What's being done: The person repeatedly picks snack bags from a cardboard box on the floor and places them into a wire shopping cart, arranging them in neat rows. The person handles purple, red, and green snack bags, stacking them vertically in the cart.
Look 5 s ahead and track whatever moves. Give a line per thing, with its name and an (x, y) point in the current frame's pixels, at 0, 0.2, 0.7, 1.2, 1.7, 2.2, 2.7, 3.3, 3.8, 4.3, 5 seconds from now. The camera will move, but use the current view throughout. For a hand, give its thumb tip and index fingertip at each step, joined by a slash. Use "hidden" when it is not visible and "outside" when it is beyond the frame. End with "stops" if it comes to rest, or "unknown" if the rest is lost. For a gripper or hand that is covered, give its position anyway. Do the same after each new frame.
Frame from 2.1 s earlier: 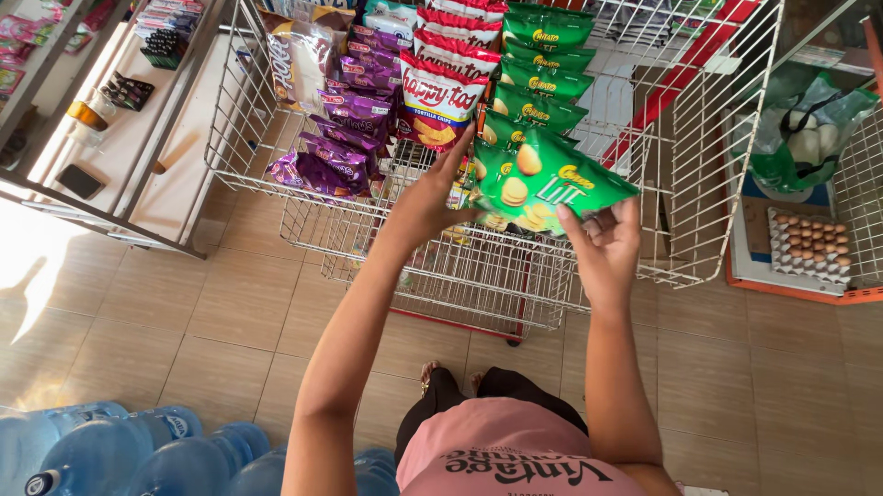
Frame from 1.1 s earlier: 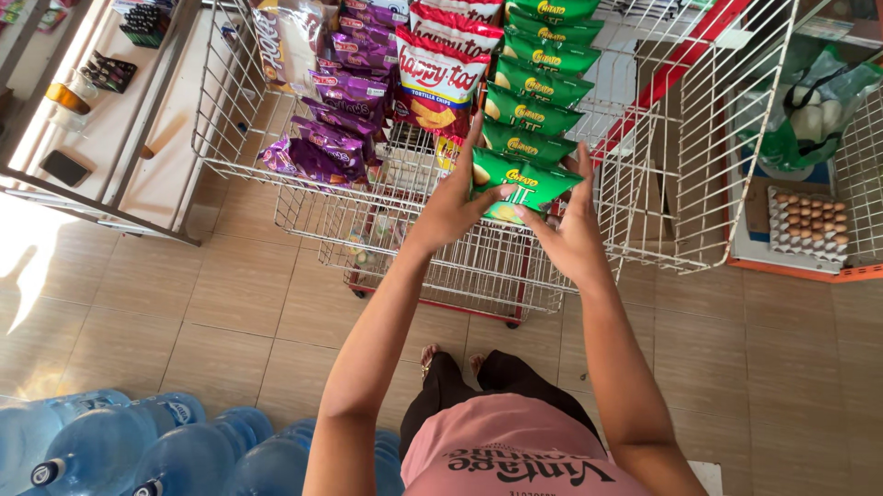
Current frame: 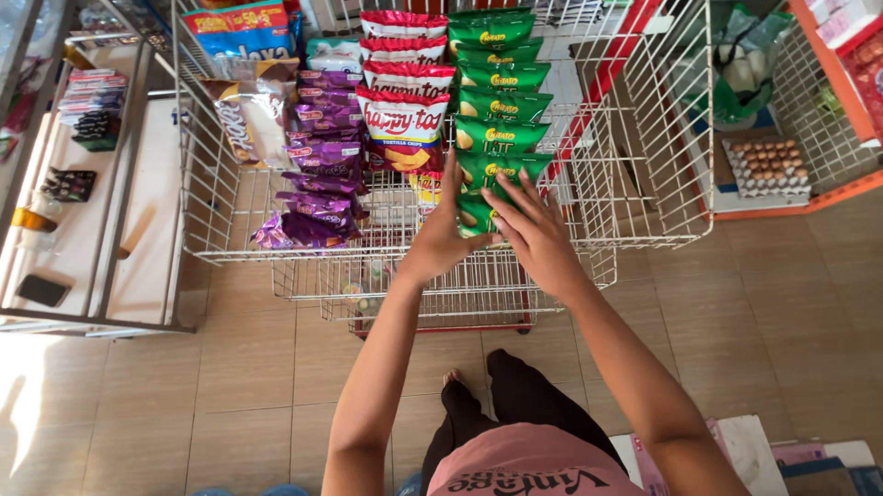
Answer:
green Chitato Lite chip bag: (481, 218) (513, 212) (513, 212) (513, 212) (513, 212) (513, 212) (522, 214) (521, 220) (520, 217) (493, 208) (493, 208)
left hand: (501, 239)/(447, 150) (489, 197)/(436, 143) (477, 165)/(433, 133) (543, 182)/(519, 136) (532, 182)/(505, 137) (503, 188)/(474, 137) (536, 242)/(530, 162) (532, 222)/(473, 134) (475, 179)/(452, 135) (470, 286)/(433, 256) outside
right hand: (498, 224)/(485, 193) (561, 173)/(575, 135) (571, 84)/(546, 85) (558, 43)/(533, 53) (571, 20)/(571, 23) (509, 239)/(541, 144) (552, 204)/(544, 185) (535, 230)/(541, 189) (530, 221)/(537, 203) (492, 272)/(511, 226) outside

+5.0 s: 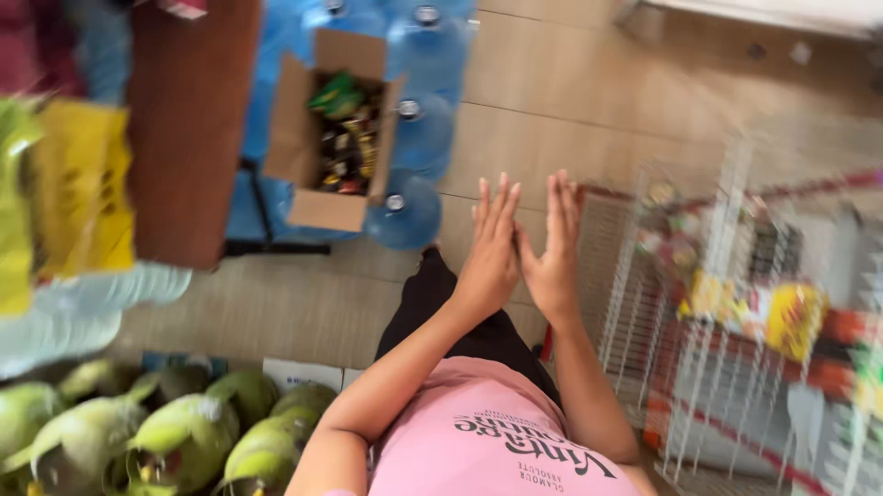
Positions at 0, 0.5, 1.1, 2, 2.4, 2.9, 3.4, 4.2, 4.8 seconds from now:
green Chitato Lite chip bag: (337, 96) (337, 96) (337, 101) (511, 226) (525, 263) (531, 270) (526, 263) (528, 238) (563, 254)
left hand: (515, 233)/(515, 187) (363, 185)/(337, 152) (332, 112)/(334, 100) (482, 205)/(493, 156) (521, 190)/(534, 209) (529, 202)/(540, 219) (529, 183)/(541, 204) (511, 194)/(513, 201) (549, 220)/(548, 238)
right hand: (519, 226)/(555, 179) (372, 180)/(381, 131) (375, 178)/(395, 144) (541, 246)/(555, 237) (550, 284)/(581, 270) (571, 288)/(586, 273) (562, 285)/(566, 280) (574, 267)/(567, 262) (619, 289)/(611, 277)

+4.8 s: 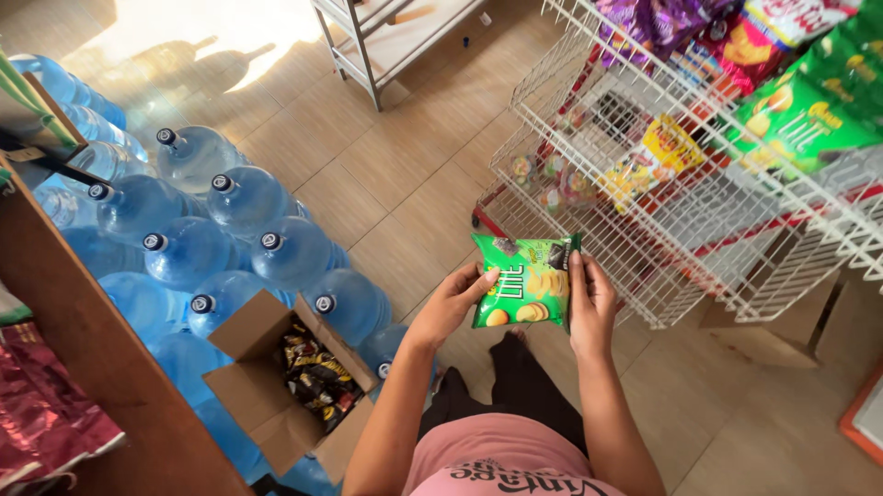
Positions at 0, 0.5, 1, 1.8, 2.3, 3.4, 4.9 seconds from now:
green Chitato Lite chip bag: (523, 281) (564, 222) (622, 154) outside outside outside hidden
left hand: (492, 275)/(504, 282) (527, 209)/(516, 225) (593, 182)/(565, 166) (861, 75)/outside (867, 2)/outside (831, 3)/outside (353, 419)/(318, 440)
right hand: (575, 260)/(563, 258) (615, 206)/(608, 209) (673, 194)/(668, 191) outside outside outside (315, 385)/(284, 382)

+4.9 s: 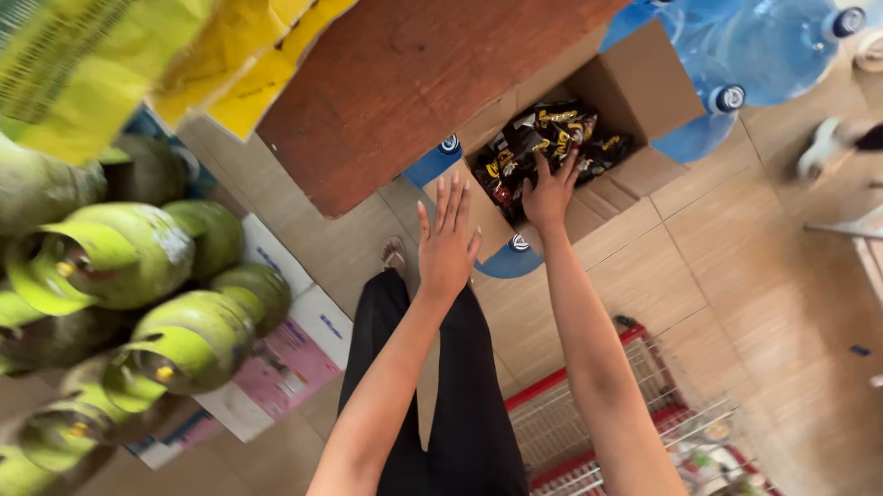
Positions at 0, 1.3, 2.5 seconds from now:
black snack bag: (549, 149) (27, 259) outside
left hand: (477, 227)/(464, 183) outside outside
right hand: (521, 170)/(539, 131) outside outside

